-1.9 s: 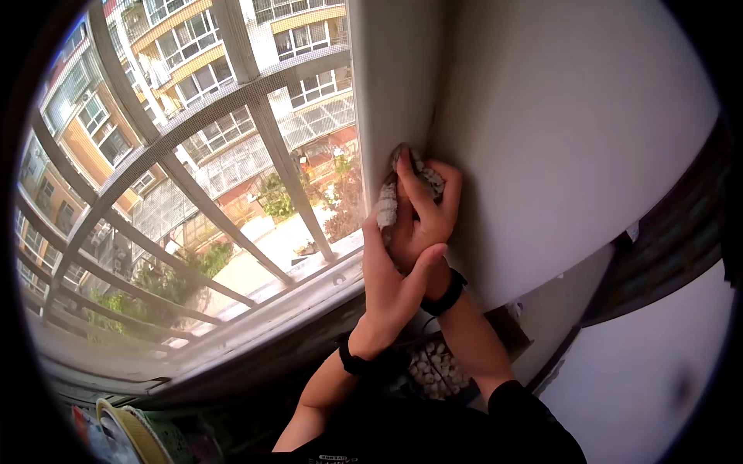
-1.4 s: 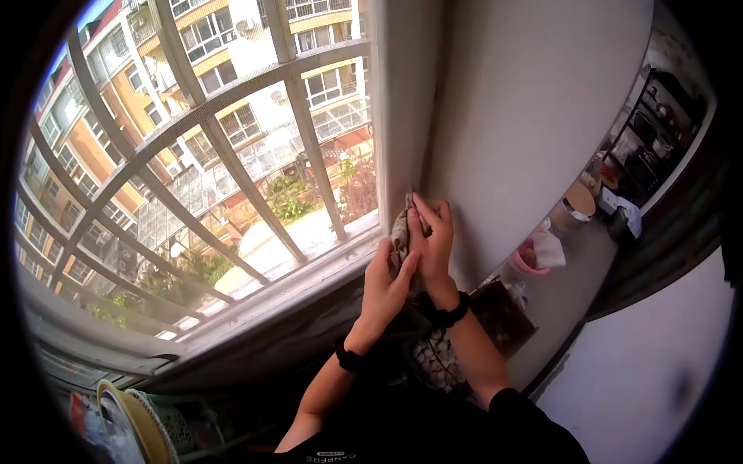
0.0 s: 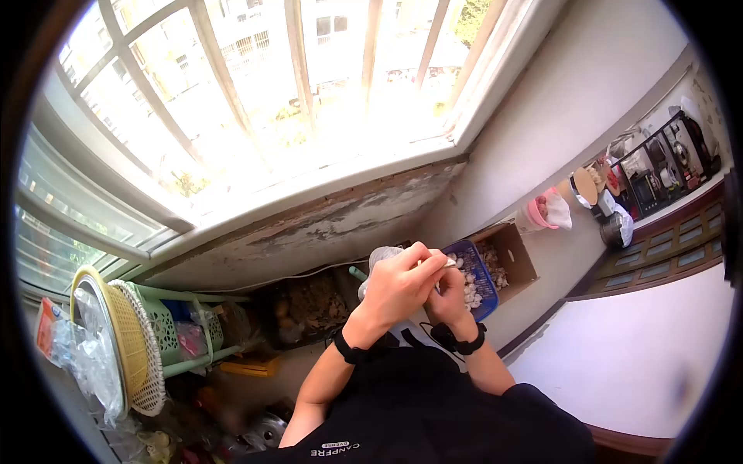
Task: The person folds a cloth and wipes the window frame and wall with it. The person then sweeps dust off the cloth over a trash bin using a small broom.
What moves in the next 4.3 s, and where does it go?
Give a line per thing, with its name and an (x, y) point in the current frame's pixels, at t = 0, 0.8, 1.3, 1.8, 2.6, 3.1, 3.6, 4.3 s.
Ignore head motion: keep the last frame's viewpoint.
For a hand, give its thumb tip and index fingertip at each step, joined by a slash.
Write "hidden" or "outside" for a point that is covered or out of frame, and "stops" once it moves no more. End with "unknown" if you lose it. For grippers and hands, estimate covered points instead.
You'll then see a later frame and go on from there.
gray cleaning cloth: (445, 261) (499, 157) (547, 45) (521, 76) (554, 14) (512, 75) (519, 68) (451, 146)
left hand: (439, 268)/(446, 258) (488, 177)/(483, 158) (560, 82)/(542, 38) (526, 121)/(524, 68) (556, 63)/(560, 10) (518, 122)/(512, 71) (522, 115)/(516, 67) (458, 185)/(441, 150)
right hand: (420, 280)/(417, 267) (522, 160)/(519, 145) (540, 56)/(547, 43) (512, 80)/(518, 70) (542, 16)/(545, 13) (505, 81)/(510, 77) (513, 72)/(516, 65) (444, 152)/(453, 135)

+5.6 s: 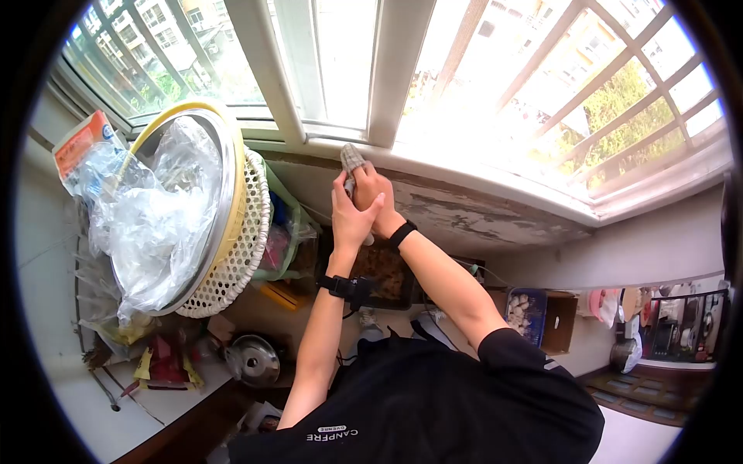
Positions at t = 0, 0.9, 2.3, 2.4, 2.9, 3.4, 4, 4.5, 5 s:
gray cleaning cloth: (351, 165) (309, 148) (314, 140) (310, 138) (309, 138) (310, 136) (312, 145) (313, 134) (313, 141)
left hand: (382, 196)/(346, 171) (337, 166)/(310, 157) (355, 175)/(329, 159) (354, 172)/(324, 157) (359, 165)/(326, 157) (359, 165)/(322, 157) (363, 163)/(330, 161) (362, 159)/(330, 160) (369, 161)/(332, 160)
right hand: (352, 181)/(353, 171) (318, 164)/(319, 156) (321, 148)/(324, 147) (316, 147)/(318, 146) (311, 145)/(317, 145) (316, 147)/(314, 146) (316, 153)/(312, 152) (312, 146)/(311, 145) (315, 151)/(313, 150)

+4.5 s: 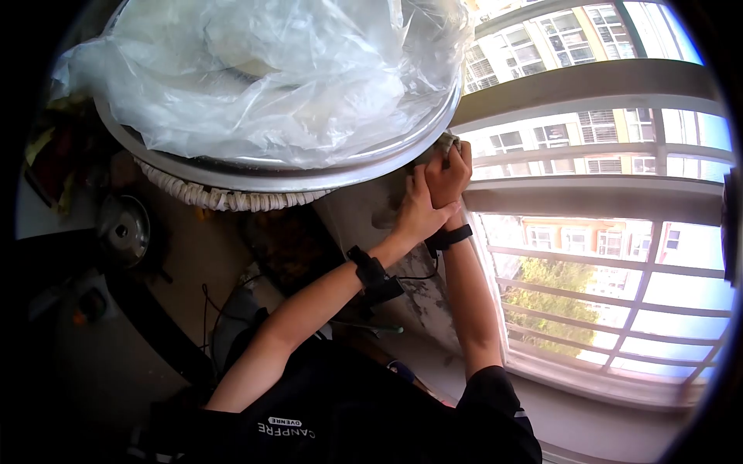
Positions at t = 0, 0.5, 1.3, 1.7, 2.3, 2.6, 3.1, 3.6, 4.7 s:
gray cleaning cloth: (448, 143) (441, 145) (440, 145) (682, 123) (469, 135) (615, 87) (482, 113) (525, 96) (572, 106)
left hand: (458, 204)/(427, 170) (458, 209)/(426, 171) (456, 213)/(431, 169) (644, 221)/(661, 127) (509, 199)/(465, 148) (624, 192)/(594, 102) (519, 188)/(476, 132) (547, 185)/(509, 116) (580, 194)/(555, 122)
right hand: (439, 149)/(439, 148) (435, 155)/(435, 152) (438, 161)/(438, 157) (664, 116)/(672, 116) (463, 155)/(469, 152) (601, 103)/(607, 96) (476, 136)/(480, 130) (515, 115)/(516, 109) (560, 122)/(564, 120)

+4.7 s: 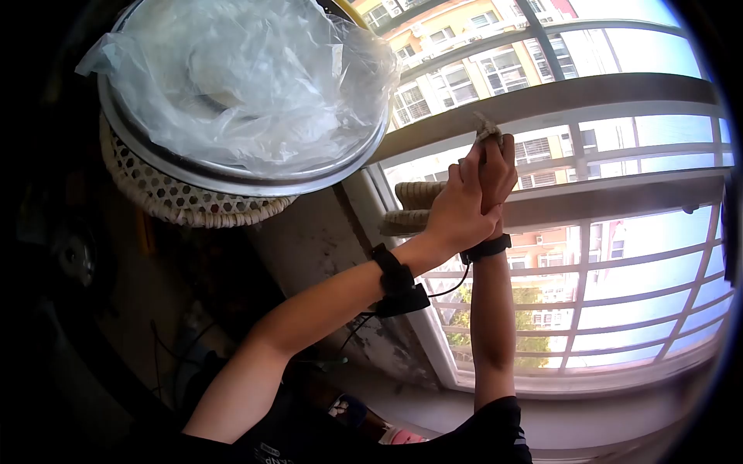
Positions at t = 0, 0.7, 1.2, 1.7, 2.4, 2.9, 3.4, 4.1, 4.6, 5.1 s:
gray cleaning cloth: (486, 132) (334, 285) (332, 372) (326, 433) (294, 447) (208, 395) (196, 364) (412, 401) (440, 411) (455, 383)
left hand: (498, 207)/(471, 147) (320, 303)/(313, 281) (310, 354)/(316, 342) (306, 438)/(317, 428) (268, 448)/(271, 444) (179, 387)/(179, 379) (170, 339)/(170, 333) (408, 409)/(411, 405) (433, 415)/(432, 395) (443, 397)/(444, 383)
right hand: (476, 147)/(479, 145) (345, 291)/(343, 279) (348, 392)/(350, 380) (337, 438)/(334, 433) (304, 457)/(299, 455) (230, 407)/(242, 382) (228, 401)/(228, 397) (394, 408)/(420, 408) (446, 417)/(446, 407) (449, 375)/(446, 370)

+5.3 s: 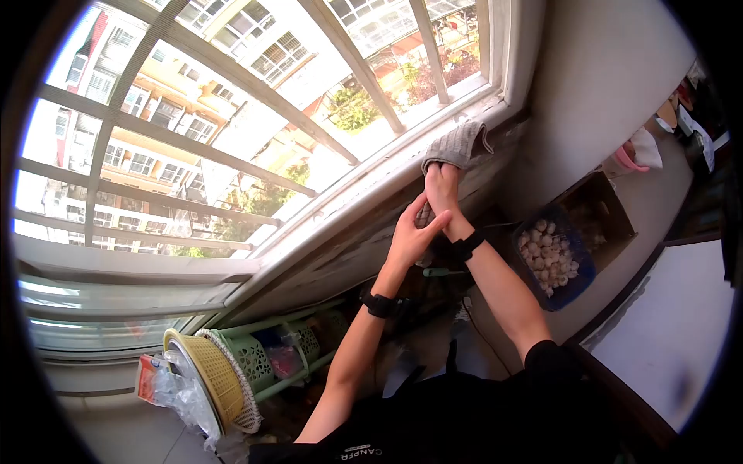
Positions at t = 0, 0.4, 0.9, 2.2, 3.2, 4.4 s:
gray cleaning cloth: (455, 147) (339, 231) (271, 291) (408, 194) (374, 200) (428, 168)
left hand: (448, 213)/(437, 192) (337, 290)/(339, 273) (279, 337)/(277, 319) (422, 251)/(393, 206) (400, 248)/(364, 206) (431, 231)/(411, 181)
right hand: (429, 156)/(436, 141) (322, 243)/(342, 215) (263, 302)/(266, 279) (388, 209)/(391, 198) (368, 212)/(367, 200) (409, 181)/(413, 173)

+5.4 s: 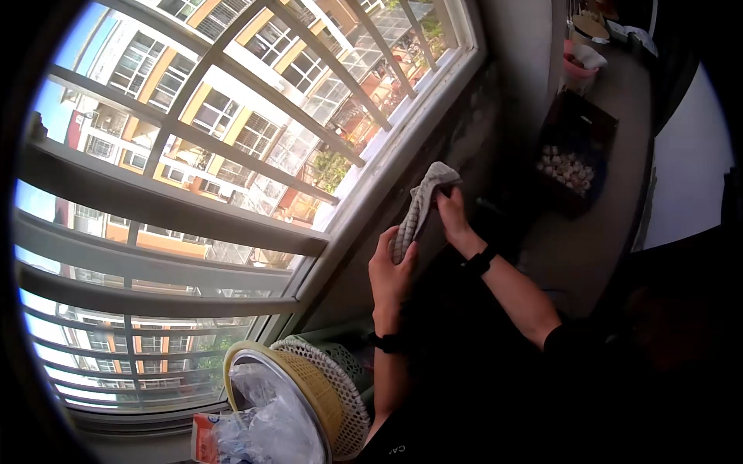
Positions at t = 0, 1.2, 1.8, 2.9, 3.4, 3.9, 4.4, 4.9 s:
gray cleaning cloth: (420, 205) (402, 244) (442, 182) (456, 156) (415, 210) (427, 174) (453, 116) (434, 132)
left hand: (419, 245)/(398, 229) (400, 257)/(392, 248) (404, 221)/(405, 217) (399, 161)/(404, 158) (410, 209)/(412, 202) (397, 171)/(395, 176) (457, 126)/(444, 125) (453, 138)/(426, 138)
right hand: (431, 185)/(427, 176) (407, 228)/(405, 220) (463, 156)/(461, 147) (495, 137)/(491, 131) (420, 215)/(411, 204) (446, 168)/(443, 154) (454, 113)/(461, 105) (436, 129)/(438, 122)

